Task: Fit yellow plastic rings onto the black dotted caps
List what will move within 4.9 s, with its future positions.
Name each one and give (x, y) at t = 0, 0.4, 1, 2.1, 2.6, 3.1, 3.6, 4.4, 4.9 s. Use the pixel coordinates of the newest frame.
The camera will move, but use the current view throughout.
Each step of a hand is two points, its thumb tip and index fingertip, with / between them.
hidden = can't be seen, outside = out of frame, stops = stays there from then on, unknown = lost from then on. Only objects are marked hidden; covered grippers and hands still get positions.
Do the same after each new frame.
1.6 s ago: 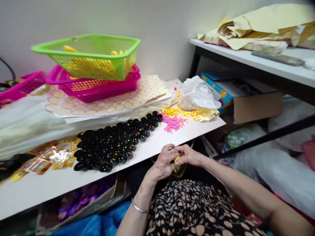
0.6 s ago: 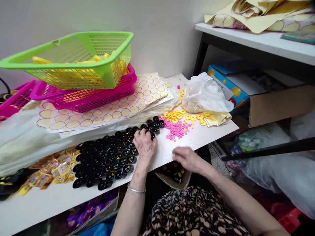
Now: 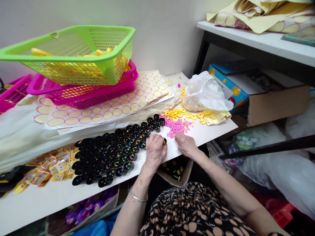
yellow plastic ring: hidden hidden hidden hidden hidden hidden (204, 120) (198, 117) (175, 140)
left hand: (164, 144)/(166, 143) (170, 146)/(167, 139) (172, 146)/(167, 139) (171, 146)/(170, 141) (169, 147)/(170, 141) (172, 146)/(170, 140) (171, 145)/(168, 139) (172, 146)/(168, 139) (161, 144)/(163, 144)
right hand: (180, 140)/(177, 141) (180, 144)/(176, 143) (179, 141)/(177, 142) (170, 142)/(168, 145) (169, 143)/(167, 145) (178, 135)/(177, 136) (202, 121)/(204, 120) (203, 120)/(200, 121) (183, 144)/(179, 144)

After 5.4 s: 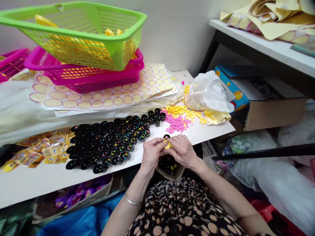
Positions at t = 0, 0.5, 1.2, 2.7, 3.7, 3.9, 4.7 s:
yellow plastic ring: (168, 145) (167, 137) (168, 139) (167, 139) (176, 150) (177, 151) (179, 156)
left hand: (168, 141)/(167, 140) (164, 134)/(166, 135) (167, 133)/(167, 136) (162, 140)/(161, 133) (175, 152)/(179, 151) (177, 153)/(180, 153) (180, 158)/(182, 159)
right hand: (166, 149)/(166, 141) (166, 141)/(168, 138) (168, 133)/(167, 136) (175, 142)/(175, 138) (172, 156)/(169, 145) (173, 158)/(170, 147) (175, 162)/(172, 153)

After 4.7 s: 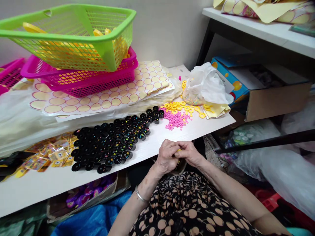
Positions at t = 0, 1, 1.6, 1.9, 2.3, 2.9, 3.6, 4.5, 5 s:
yellow plastic ring: (179, 151) (173, 161) hidden hidden hidden hidden hidden hidden hidden
black dotted cap: hidden hidden (147, 129) (148, 129) (161, 134) (166, 137) (165, 136) (168, 135) (168, 136)
yellow plastic ring: hidden hidden hidden hidden hidden hidden hidden (183, 132) (176, 132)
left hand: (180, 153)/(182, 155) (150, 136)/(148, 131) (150, 130)/(146, 128) (149, 132)/(148, 127) (163, 136)/(163, 131) (169, 139)/(170, 134) (169, 138)/(170, 134) (172, 139)/(169, 133) (171, 139)/(169, 136)
right hand: (175, 157)/(171, 149) (172, 167)/(170, 160) (172, 162)/(169, 161) (177, 159)/(175, 156) (181, 129)/(181, 132) (169, 134)/(168, 137) (170, 133)/(169, 136) (184, 128)/(183, 131) (174, 135)/(174, 132)

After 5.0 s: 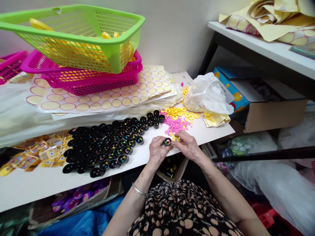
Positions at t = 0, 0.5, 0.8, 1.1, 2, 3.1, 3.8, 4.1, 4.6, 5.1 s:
yellow plastic ring: (176, 139) (163, 139) (168, 139) (167, 142) (168, 145) (177, 165) (178, 170) (174, 169) hidden hidden
black dotted cap: hidden hidden hidden hidden hidden hidden hidden hidden (157, 123) (158, 135)
left hand: (170, 145)/(169, 142) (164, 144)/(167, 142) (167, 137)/(169, 140) (167, 137)/(168, 144) (175, 152)/(172, 144) (180, 172)/(181, 168) (181, 176)/(182, 172) (167, 160)/(171, 154) (160, 125)/(156, 127) (161, 138)/(158, 134)
right hand: (173, 142)/(173, 138) (167, 143)/(165, 143) (165, 143)/(165, 140) (168, 136)/(166, 138) (173, 141)/(170, 144) (179, 174)/(168, 163) (178, 180)/(168, 167) (174, 177)/(168, 168) (169, 176)/(164, 177) unknown

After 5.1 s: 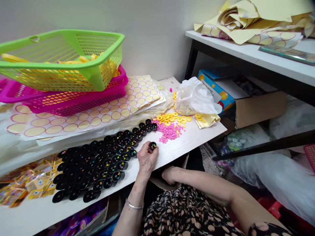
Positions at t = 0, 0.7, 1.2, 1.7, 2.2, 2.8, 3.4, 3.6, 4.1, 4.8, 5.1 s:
yellow plastic ring: hidden hidden hidden hidden hidden (178, 117) (162, 164) (160, 161) (155, 147) (157, 145) (155, 148)
left hand: (156, 148)/(153, 143) (159, 150)/(156, 144) (160, 150)/(156, 144) (157, 151)/(158, 146) (157, 151)/(158, 145) (159, 150)/(156, 143) (160, 158)/(164, 161) (158, 157)/(161, 160) (149, 148)/(150, 148) (153, 144)/(154, 144) (153, 143)/(154, 144)

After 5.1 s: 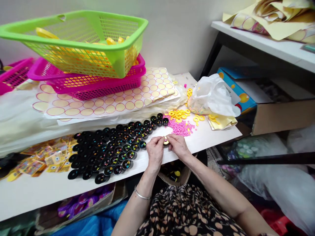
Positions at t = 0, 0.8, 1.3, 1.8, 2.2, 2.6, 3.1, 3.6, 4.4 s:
black dotted cap: (166, 144) (165, 143) (169, 147) (184, 169) hidden hidden hidden hidden hidden
yellow plastic ring: (166, 142) (165, 141) (169, 143) (182, 163) (185, 166) (183, 165) (179, 175) hidden hidden
black dotted cap: hidden hidden (166, 122) (166, 122) (166, 122) (166, 122) (166, 122) (168, 119) (166, 140)
left hand: (165, 137)/(165, 138) (165, 135)/(166, 138) (176, 150)/(172, 142) (185, 166)/(188, 163) (187, 169)/(191, 169) (186, 169)/(187, 164) (166, 154)/(172, 145) (168, 123)/(168, 118) (168, 144)/(165, 137)
right hand: (168, 136)/(165, 140) (167, 136)/(165, 138) (180, 139)/(174, 142) (188, 172)/(176, 152) (183, 174)/(179, 158) (181, 173)/(175, 156) (181, 181)/(175, 174) (181, 177)/(178, 177) (175, 139)/(174, 141)

